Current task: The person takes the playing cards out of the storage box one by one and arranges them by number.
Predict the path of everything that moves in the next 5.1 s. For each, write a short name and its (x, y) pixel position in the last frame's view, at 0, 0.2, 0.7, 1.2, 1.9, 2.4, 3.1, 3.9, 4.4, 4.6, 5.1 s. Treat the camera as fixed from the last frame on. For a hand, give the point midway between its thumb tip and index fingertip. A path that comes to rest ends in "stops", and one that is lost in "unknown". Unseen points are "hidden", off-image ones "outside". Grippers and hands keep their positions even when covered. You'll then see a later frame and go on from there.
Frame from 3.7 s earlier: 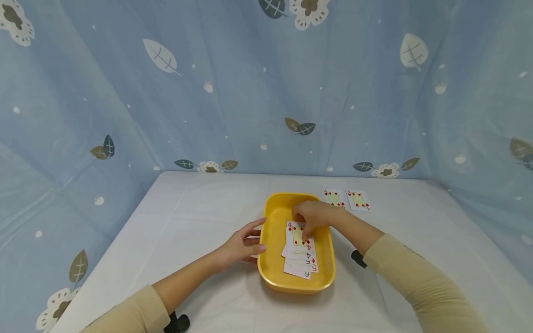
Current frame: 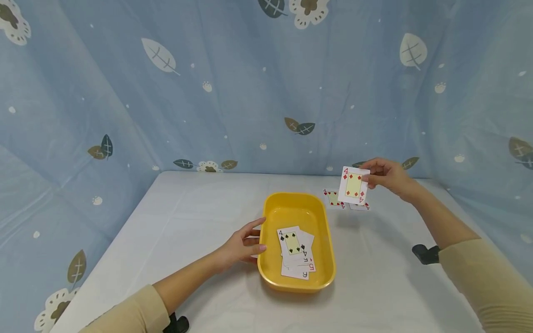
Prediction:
four of diamonds playing card: (354, 186) (363, 181) (382, 179) (391, 181) (386, 194) (386, 197) (381, 198) stops
right hand: (362, 175) (372, 172) (392, 169) (399, 171) (391, 184) (391, 186) (387, 191) (388, 194) (378, 193) (374, 193) (361, 195)

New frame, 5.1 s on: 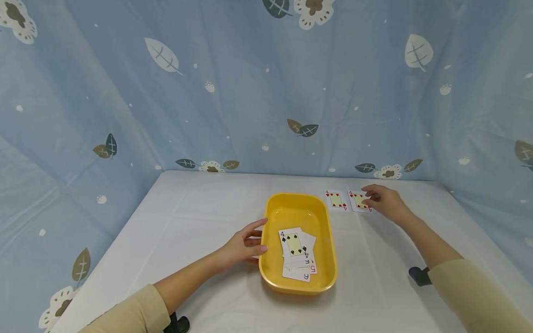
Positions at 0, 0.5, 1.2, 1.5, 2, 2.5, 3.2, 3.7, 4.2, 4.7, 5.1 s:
four of spades playing card: (294, 244) (294, 244) (294, 244) (294, 244) (294, 244) (293, 242) (293, 237) (290, 231) (289, 226) (291, 223) (297, 215)
right hand: (364, 197) (347, 200) (315, 220) (301, 227) (292, 235) (294, 242) (293, 232) (291, 222) (291, 217) (293, 214) (301, 206)

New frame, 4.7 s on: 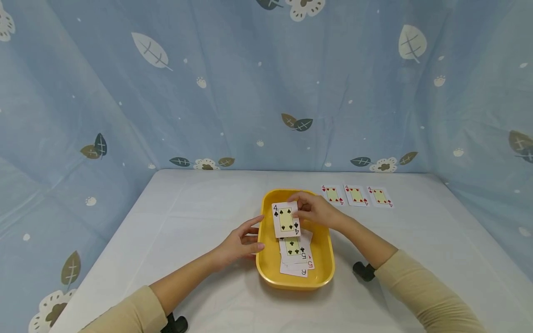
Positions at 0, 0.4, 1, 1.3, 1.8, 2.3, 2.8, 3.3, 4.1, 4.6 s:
four of spades playing card: (286, 219) (292, 211) (306, 201) (316, 196) (335, 190) (357, 183) (378, 179) (398, 184) (413, 193) (411, 194)
right hand: (289, 210) (296, 202) (310, 192) (321, 189) (342, 182) (366, 175) (388, 171) (409, 176) (422, 184) (424, 194)

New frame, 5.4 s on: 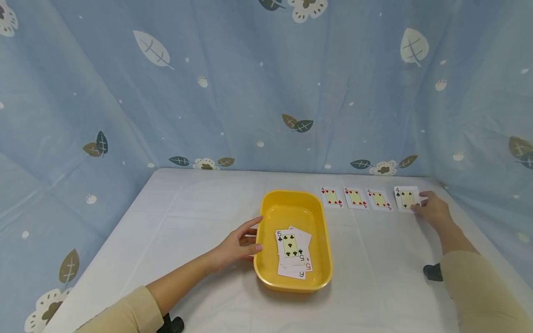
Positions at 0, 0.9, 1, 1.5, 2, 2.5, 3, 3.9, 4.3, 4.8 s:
right hand: (421, 203) (410, 203) (407, 202) (391, 191) (373, 190) (349, 194) (328, 201) (294, 214) (287, 224) (282, 232)

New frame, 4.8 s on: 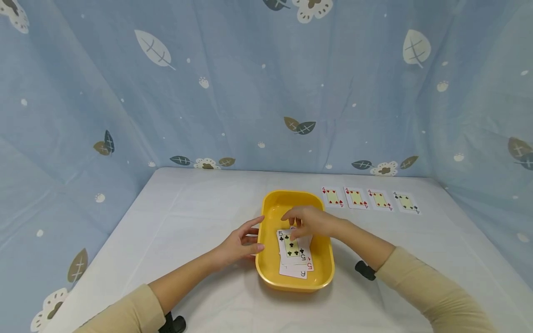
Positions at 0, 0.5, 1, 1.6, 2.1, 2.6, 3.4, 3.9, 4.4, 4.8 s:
five of clubs playing card: (291, 244) (291, 245) (290, 244) (290, 240) (285, 230) (286, 222) (300, 215) (324, 209) (336, 212) (344, 211)
right hand: (285, 233) (285, 243) (290, 244) (288, 237) (285, 223) (288, 212) (305, 205) (328, 199) (340, 202) (349, 200)

